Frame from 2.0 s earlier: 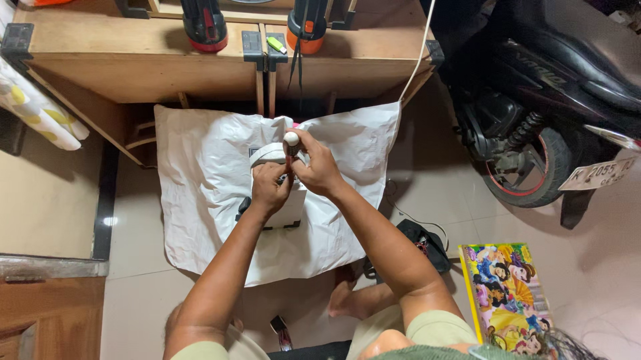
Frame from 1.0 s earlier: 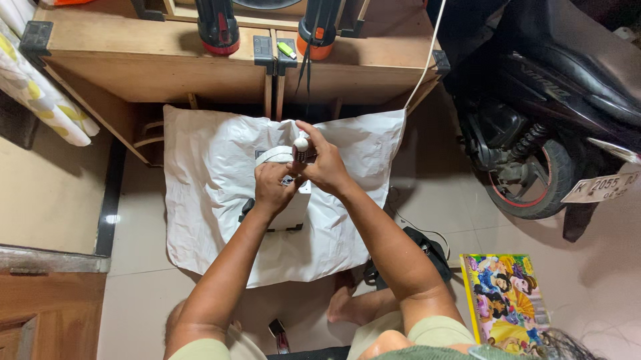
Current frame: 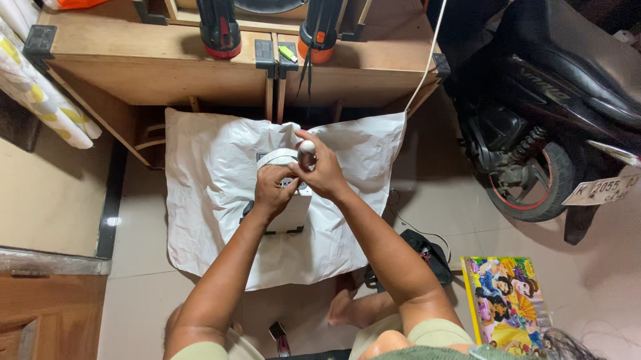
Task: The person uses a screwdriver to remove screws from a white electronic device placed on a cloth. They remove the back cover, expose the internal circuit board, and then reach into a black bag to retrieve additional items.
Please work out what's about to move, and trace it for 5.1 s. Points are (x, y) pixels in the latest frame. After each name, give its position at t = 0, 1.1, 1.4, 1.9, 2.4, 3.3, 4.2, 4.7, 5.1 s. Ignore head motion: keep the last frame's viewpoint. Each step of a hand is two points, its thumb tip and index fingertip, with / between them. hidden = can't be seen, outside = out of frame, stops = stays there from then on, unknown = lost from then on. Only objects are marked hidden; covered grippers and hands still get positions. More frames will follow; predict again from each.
flag-patterned screwdriver: (306, 160) (315, 159) (344, 161) (366, 202) (341, 208) (334, 204) stops
small screw: hidden hidden hidden (303, 183) (305, 177) (290, 177) (288, 180) hidden hidden
left hand: (299, 179)/(298, 174) (295, 187)/(295, 181) (302, 185)/(303, 178) (293, 181)/(300, 177) (292, 181)/(297, 172) (283, 185)/(284, 177) (282, 184)/(272, 157) (238, 201)/(234, 197) (238, 221)/(239, 218)
right hand: (290, 165)/(298, 132) (301, 162)/(310, 125) (345, 159)/(356, 137) (377, 196)/(375, 187) (346, 198)/(347, 182) (341, 196)/(341, 182) (339, 194)/(339, 180) stops

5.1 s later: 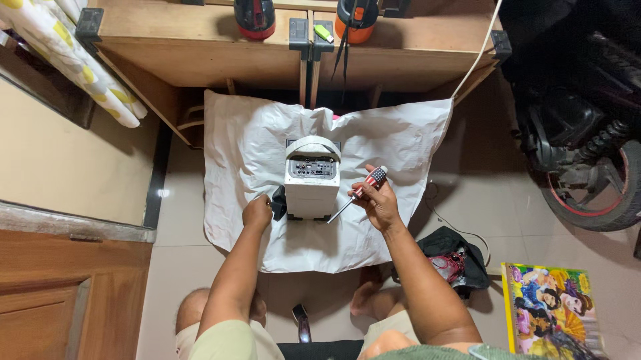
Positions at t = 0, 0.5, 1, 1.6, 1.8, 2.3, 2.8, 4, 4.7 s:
flag-patterned screwdriver: (360, 192) (362, 190) (365, 189) (331, 129) (321, 126) (309, 125) (296, 129) stops
left hand: (267, 204)/(268, 202) (271, 170)/(264, 165) (295, 150)/(291, 141) (293, 146)/(292, 144) (293, 145)/(292, 144) (296, 146)/(287, 134) (302, 144)/(303, 130) (308, 142)/(309, 139) (309, 142)/(307, 139)
right hand: (367, 184)/(369, 167) (368, 183)/(370, 167) (372, 181)/(376, 163) (327, 123)/(341, 96) (313, 124)/(325, 94) (296, 126)/(308, 100) (290, 121)/(305, 99) (300, 114)/(294, 100) (293, 119)/(300, 109)

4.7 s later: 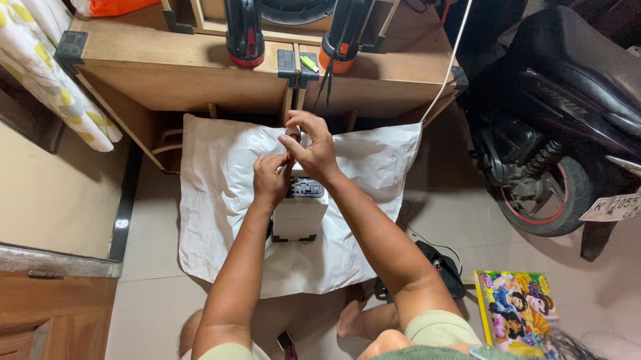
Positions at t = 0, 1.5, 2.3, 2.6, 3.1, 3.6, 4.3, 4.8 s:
flag-patterned screwdriver: (290, 148) (286, 147) (296, 153) (302, 154) (306, 156) (323, 155) (375, 196) (365, 194)
small screw: hidden hidden hidden hidden hidden hidden (292, 165) (276, 169)
left hand: (294, 160)/(292, 158) (292, 163)/(286, 163) (300, 167)/(291, 166) (297, 171)/(292, 168) (293, 179)/(290, 171) (294, 175)/(293, 172) (284, 167)/(298, 164) (266, 172)/(273, 167)
right hand: (284, 138)/(291, 129) (273, 144)/(285, 135) (283, 144)/(291, 120) (284, 151)/(308, 112) (296, 157)/(301, 157) (315, 157)/(315, 153) (374, 195)/(368, 193) (363, 196)/(358, 189)

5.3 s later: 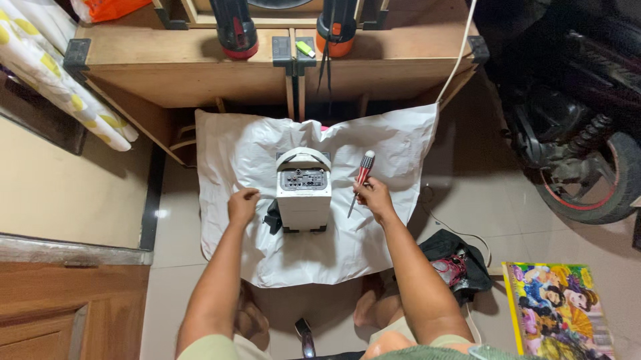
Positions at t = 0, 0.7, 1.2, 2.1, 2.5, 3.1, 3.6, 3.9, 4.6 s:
flag-patterned screwdriver: (361, 180) (340, 211) (341, 212) (333, 214) stops
left hand: (258, 192)/(256, 189) (258, 213)/(260, 208) (274, 175)/(269, 163) (277, 177)/(279, 171) (272, 176)/(279, 174) (274, 178)/(280, 174) stops
right hand: (355, 184)/(355, 182) (332, 216)/(341, 208) (335, 217)/(342, 208) (345, 169)/(338, 166) (341, 175)/(330, 176) (343, 174)/(326, 175) (341, 176)/(326, 174) stops

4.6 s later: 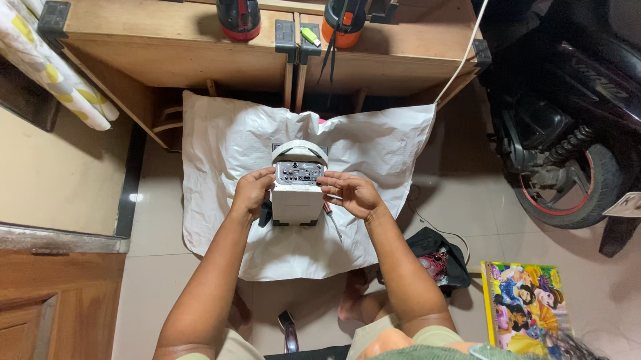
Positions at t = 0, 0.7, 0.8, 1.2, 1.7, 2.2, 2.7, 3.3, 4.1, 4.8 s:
left hand: (273, 177)/(277, 170) (278, 180)/(274, 168) (279, 181)/(272, 166) (280, 184)/(276, 166) stops
right hand: (339, 180)/(325, 173) (335, 180)/(327, 176) (334, 181)/(327, 176) (330, 184)/(325, 173) (330, 178)/(323, 173) (328, 186)/(326, 174) (326, 186)/(326, 174) stops

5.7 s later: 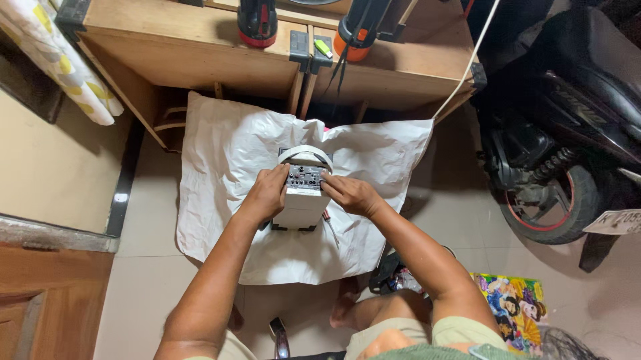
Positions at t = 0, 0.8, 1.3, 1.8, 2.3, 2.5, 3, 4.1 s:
right hand: (334, 192)/(324, 183) (325, 190)/(334, 168) (321, 188)/(330, 175) (321, 188)/(328, 178) (320, 187)/(328, 175) (320, 187)/(327, 173) (319, 190)/(323, 171) (319, 190)/(324, 167)

